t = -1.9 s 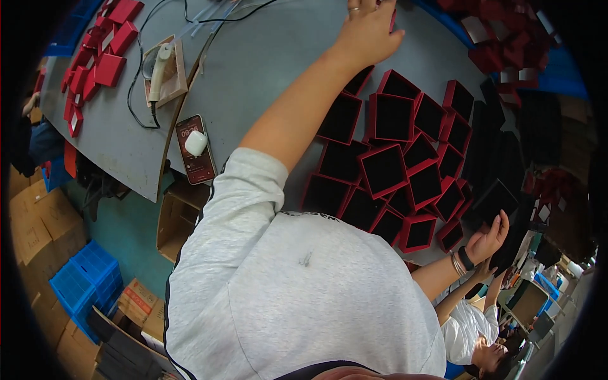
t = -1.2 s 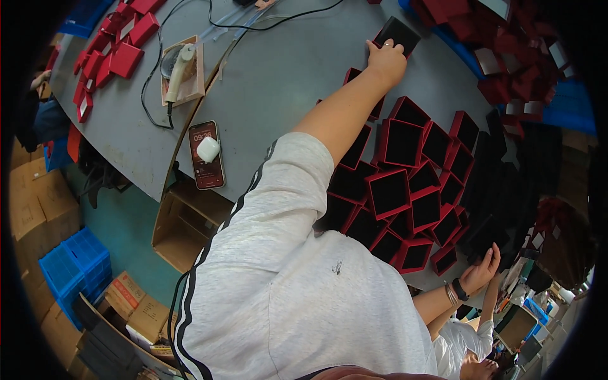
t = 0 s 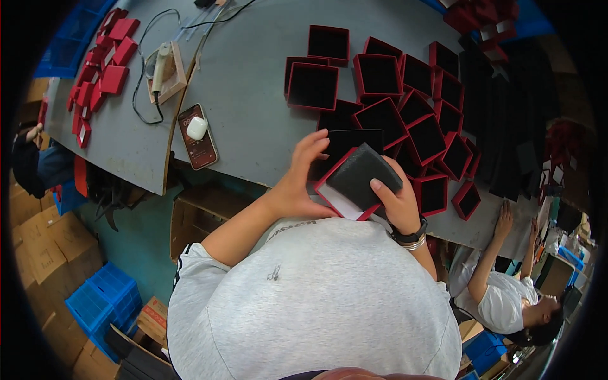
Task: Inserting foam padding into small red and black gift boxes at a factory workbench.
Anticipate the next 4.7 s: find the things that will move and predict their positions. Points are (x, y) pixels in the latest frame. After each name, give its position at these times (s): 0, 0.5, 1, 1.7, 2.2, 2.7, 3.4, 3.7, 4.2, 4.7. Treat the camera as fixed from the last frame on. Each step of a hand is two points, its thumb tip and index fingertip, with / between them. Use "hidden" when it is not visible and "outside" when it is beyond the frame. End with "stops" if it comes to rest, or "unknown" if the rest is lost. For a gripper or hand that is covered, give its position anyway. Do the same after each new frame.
red gift box: (346, 188) (351, 183) (341, 172) (356, 171) (350, 169) (345, 167) (357, 180) (375, 184) (397, 187) (461, 210)
black foam pad: (365, 177) (379, 179) (346, 179) (357, 176) (351, 174) (348, 171) (356, 184) (372, 187) (397, 187) (462, 210)
black foam pad: (351, 144) (389, 145) (353, 151) (376, 134) (368, 139) (374, 144) (383, 151) (400, 158) (426, 176) (447, 230)
left hand: (335, 212)/(333, 151) (341, 231)/(337, 129) (345, 197)/(329, 125) (344, 166)/(345, 129) (337, 152)/(342, 134) (335, 150)/(340, 135) (336, 196)/(351, 129) (347, 197)/(367, 133) (374, 179)/(383, 143) (275, 81)/(262, 58)
right hand: (370, 183)/(370, 160) (377, 188)/(389, 164) (340, 228)/(353, 186) (377, 184)/(377, 152) (357, 183)/(364, 159) (352, 190)/(358, 171) (369, 182)/(374, 166) (390, 185)/(394, 176) (416, 190)/(412, 197) (470, 227)/(455, 226)

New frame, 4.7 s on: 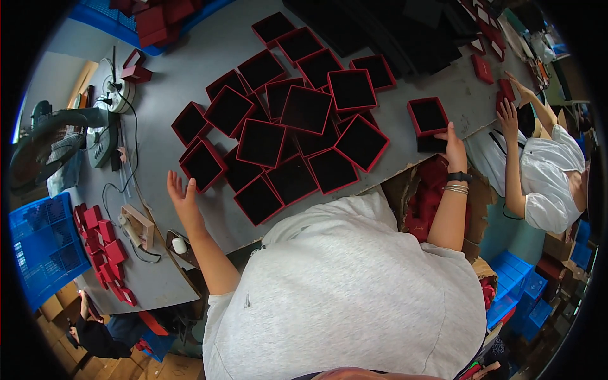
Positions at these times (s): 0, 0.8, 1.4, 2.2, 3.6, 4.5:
black foam pad: (432, 144) (379, 124) (352, 148) (239, 251) (231, 209) (232, 209)
red box with black lining: (351, 90) (351, 90) (351, 90) (364, 77) (476, 104) (476, 104)
red box with black lining: (373, 72) (373, 72) (373, 72) (373, 72) (373, 72) (457, 100)
red box with black lining: (361, 142) (348, 143) (355, 125) (355, 125) (384, 134) (439, 131)
red box with black lining: hidden hidden hidden hidden (360, 95) (432, 97)
red box with black lining: (333, 171) (343, 173) (355, 166) stops
red box with black lining: (261, 142) (293, 139) (302, 135) stops
red box with black lining: (292, 180) (308, 182) (317, 178) stops
red box with black lining: (258, 200) (277, 204) (287, 203) stops
red box with black lining: (239, 169) (262, 181) (269, 182) stops
red box with black lining: (202, 165) (246, 157) (255, 158) stops
red box with black lining: (306, 109) (308, 98) (314, 95) stops
red box with black lining: (229, 110) (249, 100) stops
left hand: (189, 180)/(171, 173) (244, 169)/(219, 154) (240, 190)/(219, 176) (226, 255)/(224, 246) (222, 209)/(216, 206) (222, 208)/(215, 205)
right hand: (449, 122)/(438, 134) (346, 179)/(382, 133) (342, 184)/(349, 162) (351, 102)/(351, 93) (387, 107)/(383, 104) (450, 118)/(448, 109)

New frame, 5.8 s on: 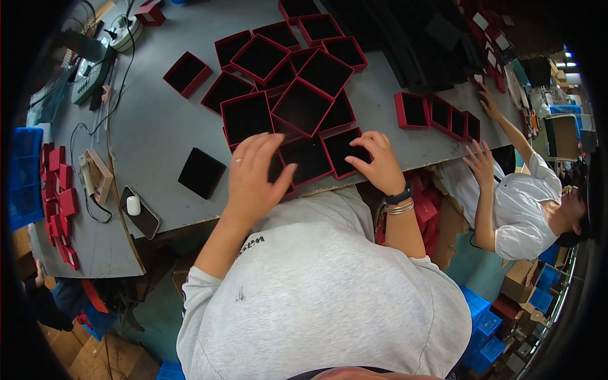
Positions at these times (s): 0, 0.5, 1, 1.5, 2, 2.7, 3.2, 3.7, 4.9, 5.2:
red box with black lining: (440, 113) (440, 113) (440, 113) (440, 113) (440, 113) (440, 113) (472, 109) stops
red box with black lining: (412, 110) (412, 110) (412, 110) (412, 110) (431, 112) (438, 113) (455, 114) stops
red box with black lining: (346, 152) (380, 129) (386, 124) (395, 128) (414, 126) (420, 128) (442, 130) stops
red box with black lining: (302, 106) (326, 150) (351, 141) (361, 134) (382, 131) (393, 129) (420, 128) stops
red box with black lining: (306, 160) (306, 160) (306, 160) (306, 160) (309, 146) (362, 140) (391, 134) stops
red box with black lining: (336, 112) (336, 112) (336, 112) (336, 112) (336, 112) (356, 96) (341, 112) (360, 137) stops
left hand: (289, 166)/(280, 136) (319, 179)/(325, 176) (343, 170)/(355, 165) (347, 167)/(365, 154) (328, 170)/(340, 153) (341, 134)/(357, 117) (329, 135)/(330, 132) (347, 167)/(354, 161) (349, 169)/(353, 158) (276, 181)/(275, 169)
right hand: (349, 160)/(356, 141) (389, 154)/(387, 148) (368, 162)/(372, 143) (371, 160)/(376, 145) (393, 152)/(399, 141) (365, 165)/(370, 153) (402, 155)/(403, 144) (396, 127)/(399, 123) (401, 127)/(401, 124) (402, 126)/(403, 128)

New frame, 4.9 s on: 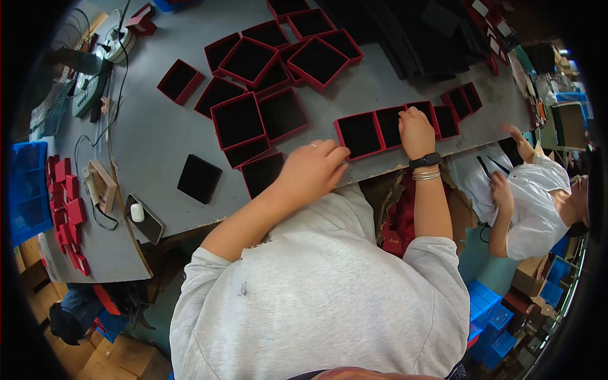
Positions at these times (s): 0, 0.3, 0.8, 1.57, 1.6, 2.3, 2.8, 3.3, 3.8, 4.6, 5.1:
red box with black lining: (445, 121) (445, 121) (445, 121) (450, 120) (452, 119) (476, 116) (474, 116) (479, 111) hidden hidden hidden
red box with black lining: (423, 117) (422, 117) (419, 118) (428, 118) (430, 117) (459, 112) (458, 112) (464, 106) (482, 114) hidden hidden
red box with black lining: (391, 126) (391, 126) (391, 126) (400, 122) (403, 122) (441, 115) (439, 114) (449, 107) (468, 110) (484, 110) hidden
red box with black lining: (359, 134) (359, 134) (359, 134) (368, 129) (371, 127) (417, 117) (418, 118) (429, 108) (453, 110) (470, 105) (469, 102)
red box with black lining: (262, 175) (270, 176) (264, 177) (331, 144) (335, 142) (387, 125) (388, 125) (404, 114) (433, 110) (455, 106) (455, 104)
red box with black lining: (248, 153) (248, 153) (248, 153) (248, 153) (248, 153) (257, 146) (343, 131) (375, 129) (407, 117) (437, 106) (438, 105)
red box with black lining: (237, 121) (237, 121) (237, 121) (237, 121) (237, 121) (237, 121) (237, 121) (242, 135) (252, 153) (313, 151) (320, 149)
red box with black lining: (282, 113) (282, 113) (282, 113) (282, 113) (282, 113) (282, 113) (282, 113) (282, 113) (296, 123) (356, 138) (360, 135)
left hand: (345, 167)/(349, 156) (270, 184)/(268, 172) (268, 203)/(264, 182) (323, 175)/(327, 157) (327, 173)/(332, 155) (255, 149)/(253, 144) (346, 165)/(355, 154) (253, 166)/(253, 150) (264, 177)/(265, 172) (318, 181)/(325, 170) (295, 168)/(297, 150)
right hand: (400, 119)/(401, 116) (402, 118)/(403, 119) (433, 148)/(434, 144) (361, 175)/(361, 156) (355, 176)/(355, 154) (401, 148)/(397, 134) (349, 175)/(356, 149) (382, 151)/(388, 135) (293, 173)/(287, 146) (352, 173)/(348, 156) (340, 182)/(334, 157)

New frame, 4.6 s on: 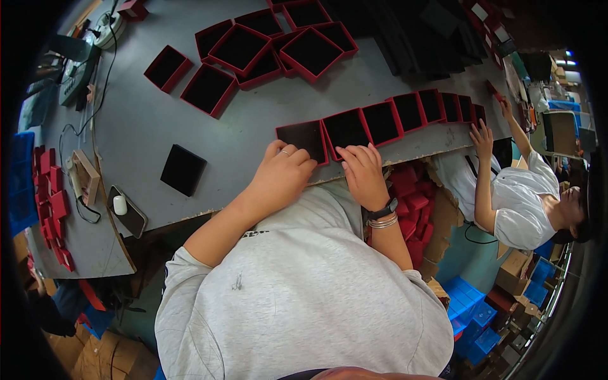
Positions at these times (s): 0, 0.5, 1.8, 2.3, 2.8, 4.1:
red box with black lining: (450, 107) (451, 105) (488, 106) hidden hidden hidden
red box with black lining: (431, 106) (433, 105) (479, 105) hidden hidden hidden
red box with black lining: (302, 144) (309, 142) (382, 121) (393, 117) stops
red box with black lining: (347, 133) (351, 130) (412, 118) (418, 116) stops
red box with black lining: (209, 90) (209, 90) (348, 136) (363, 135) (363, 135) (363, 142)
red box with black lining: (312, 52) (312, 52) (312, 52) (312, 52) (302, 112) (300, 134)
red box with black lining: (239, 48) (239, 48) (239, 48) (254, 79) (273, 147) (252, 144)
left hand: (306, 175)/(313, 164) (282, 160)/(285, 142) (286, 139)/(287, 106) (250, 110)/(245, 108) (266, 175)/(262, 171) (291, 168)/(288, 160)
right hand: (341, 168)/(337, 150) (328, 177)/(323, 151) (359, 159)/(349, 142) (335, 97)/(329, 81) (309, 146)/(305, 140) (345, 165)/(350, 160)

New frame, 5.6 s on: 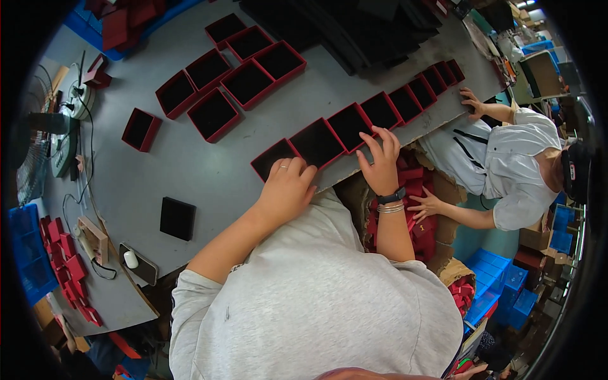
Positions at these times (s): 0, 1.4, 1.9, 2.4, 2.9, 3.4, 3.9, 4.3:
red box with black lining: (381, 113) (408, 98) (412, 97) (424, 92) (441, 85) (441, 85) (448, 83) (437, 85)
red box with black lining: (406, 104) (427, 92) (432, 92) (440, 88) (455, 82) (455, 82) (459, 81) (451, 83)
red box with black lining: (351, 127) (385, 105) (390, 103) (404, 96) (424, 89) (424, 89) (432, 86) (421, 90)
red box with black lining: (316, 143) (356, 113) (361, 111) (379, 103) (406, 95) (406, 95) (413, 92) (400, 97)
red box with black lining: (275, 161) (316, 127) (324, 129) (351, 116) (383, 105) (383, 105) (391, 101) (374, 110)
red box with black lining: (214, 115) (202, 147) (249, 170) (279, 152) (301, 149) (314, 140) (321, 132) (318, 135)
red box with black lining: (248, 83) (247, 119) (292, 144) (318, 130) (332, 126) (345, 120) (355, 115) (354, 116)
red box with black lining: (280, 61) (280, 61) (280, 61) (280, 61) (280, 61) (264, 98) (281, 149) (280, 151)
left hand: (313, 188)/(315, 168) (249, 146)/(240, 143) (297, 179)/(291, 170) (317, 192)/(321, 151) (298, 111)/(295, 89) (258, 124)/(262, 114) (278, 183)/(284, 170) (250, 309)/(238, 308)
right hand: (361, 153)/(361, 135) (306, 162)/(302, 147) (303, 167)/(301, 147) (316, 169)/(318, 148) (311, 169)/(313, 150) (328, 160)/(329, 145) (310, 180)/(313, 153) (304, 187)/(303, 166)

